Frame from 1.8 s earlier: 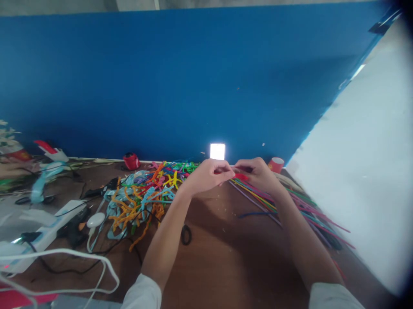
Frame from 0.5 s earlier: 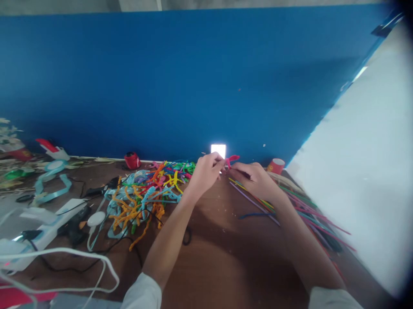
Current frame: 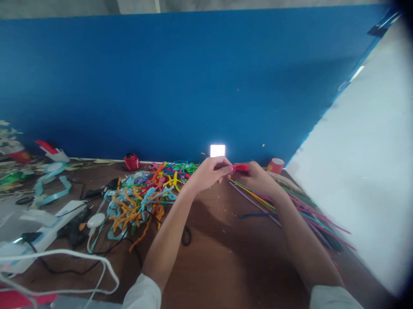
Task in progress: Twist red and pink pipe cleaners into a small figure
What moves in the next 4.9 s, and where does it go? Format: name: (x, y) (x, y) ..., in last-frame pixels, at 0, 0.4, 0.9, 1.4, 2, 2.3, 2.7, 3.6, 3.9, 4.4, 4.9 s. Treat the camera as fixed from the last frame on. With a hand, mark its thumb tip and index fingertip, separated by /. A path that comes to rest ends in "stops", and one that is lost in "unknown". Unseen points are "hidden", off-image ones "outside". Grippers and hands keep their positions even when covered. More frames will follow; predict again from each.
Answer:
red and pink pipe cleaner figure: (237, 168) (234, 163) (236, 168) (234, 181) (227, 169) (226, 167) (228, 160) (231, 181) (225, 169) (227, 170) (224, 183)
left hand: (235, 168)/(233, 173) (229, 166)/(232, 167) (230, 167)/(231, 171) (230, 180)/(231, 183) (224, 171)/(224, 172) (221, 170)/(226, 172) (224, 162)/(226, 163) (228, 183)/(226, 184) (221, 173)/(223, 172) (221, 171)/(224, 174) (219, 183)/(219, 187)

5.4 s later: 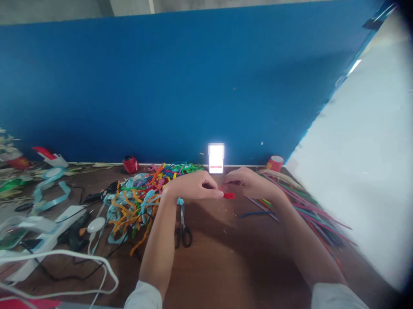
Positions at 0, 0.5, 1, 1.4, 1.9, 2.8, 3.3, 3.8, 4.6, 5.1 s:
red and pink pipe cleaner figure: (227, 194) (224, 180) (226, 159) (231, 173) (230, 184) (234, 161) (234, 178) (229, 156) stops
left hand: (222, 195)/(211, 202) (220, 185)/(221, 192) (222, 161)/(220, 172) (224, 174)/(222, 183) (222, 184)/(222, 190) (229, 161)/(228, 172) (230, 175)/(229, 181) (225, 158)/(223, 164) (222, 155)/(224, 160) (219, 153)/(221, 158)
right hand: (226, 187)/(225, 192) (229, 179)/(231, 188) (230, 172)/(227, 177) (233, 170)/(232, 172) (227, 177)/(228, 183) (237, 166)/(239, 172) (240, 163)/(245, 173) (228, 173)/(222, 166) (232, 162)/(231, 172) (234, 161)/(233, 171)

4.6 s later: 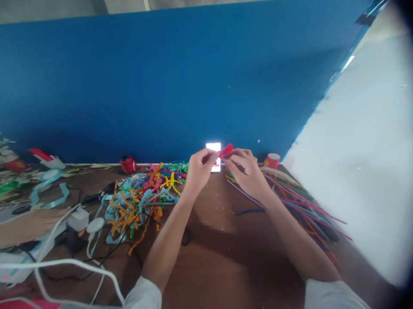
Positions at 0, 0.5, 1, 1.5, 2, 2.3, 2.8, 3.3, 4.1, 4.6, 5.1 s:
red and pink pipe cleaner figure: (225, 152) (224, 152) (225, 151) (228, 158) (226, 157) (226, 154) (225, 155) (231, 157) (227, 177) (224, 157) (226, 179)
left hand: (217, 153)/(219, 158) (214, 152)/(217, 156) (222, 153)/(221, 156) (224, 158)/(221, 160) (219, 154)/(220, 166) (220, 155)/(221, 164) (218, 156)/(219, 160) (223, 158)/(222, 166) (222, 179)/(219, 183) (216, 158)/(216, 166) (221, 179)/(218, 186)
right hand: (227, 160)/(226, 170) (230, 159)/(229, 169) (223, 166)/(222, 177) (221, 170)/(217, 173) (223, 165)/(223, 172) (225, 163)/(225, 170) (222, 165)/(225, 174) (223, 167)/(226, 178) (225, 166)/(226, 173) (224, 169)/(222, 174) (224, 169)/(224, 174)

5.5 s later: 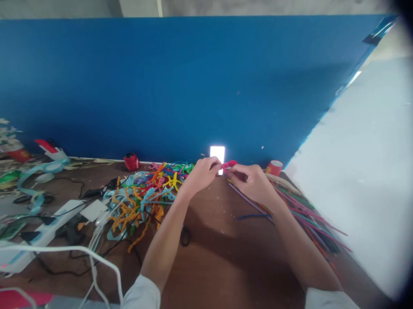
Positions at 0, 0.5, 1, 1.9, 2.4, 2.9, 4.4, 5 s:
red and pink pipe cleaner figure: (227, 165) (235, 175) (223, 170) (223, 185) (227, 161) (235, 160) (238, 157) (240, 164)
left hand: (221, 165)/(220, 173) (227, 174)/(223, 181) (216, 168)/(216, 175) (217, 185)/(213, 190) (220, 162)/(220, 170) (231, 161)/(225, 170) (236, 157)/(227, 167) (235, 161)/(224, 171)
right hand: (231, 176)/(228, 180) (231, 176)/(231, 179) (229, 173)/(226, 179) (222, 183)/(222, 187) (225, 170)/(225, 174) (232, 168)/(232, 173) (232, 168)/(235, 172) (233, 170)/(234, 166)

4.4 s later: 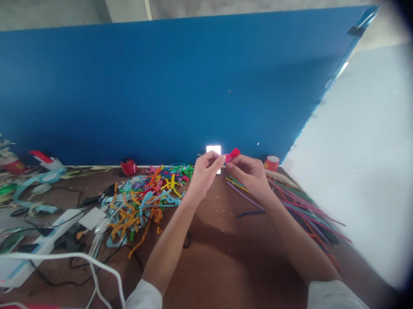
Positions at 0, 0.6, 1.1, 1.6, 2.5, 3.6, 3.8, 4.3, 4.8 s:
red and pink pipe cleaner figure: (231, 155) (233, 162) (229, 170) (228, 174) (228, 164) (227, 161) (228, 161) (227, 165) (228, 161)
left hand: (228, 156)/(221, 166) (228, 160)/(218, 171) (225, 166)/(219, 177) (224, 167)/(218, 178) (223, 169)/(222, 170) (220, 164)/(219, 173) (222, 162)/(222, 171) (225, 166)/(225, 167) (224, 163)/(223, 166)
right hand: (226, 167)/(229, 171) (227, 169)/(228, 164) (223, 176)/(223, 172) (221, 177)/(222, 177) (228, 161)/(231, 176) (226, 165)/(226, 162) (227, 164)/(229, 163) (227, 166)/(226, 165) (228, 161)/(229, 164)

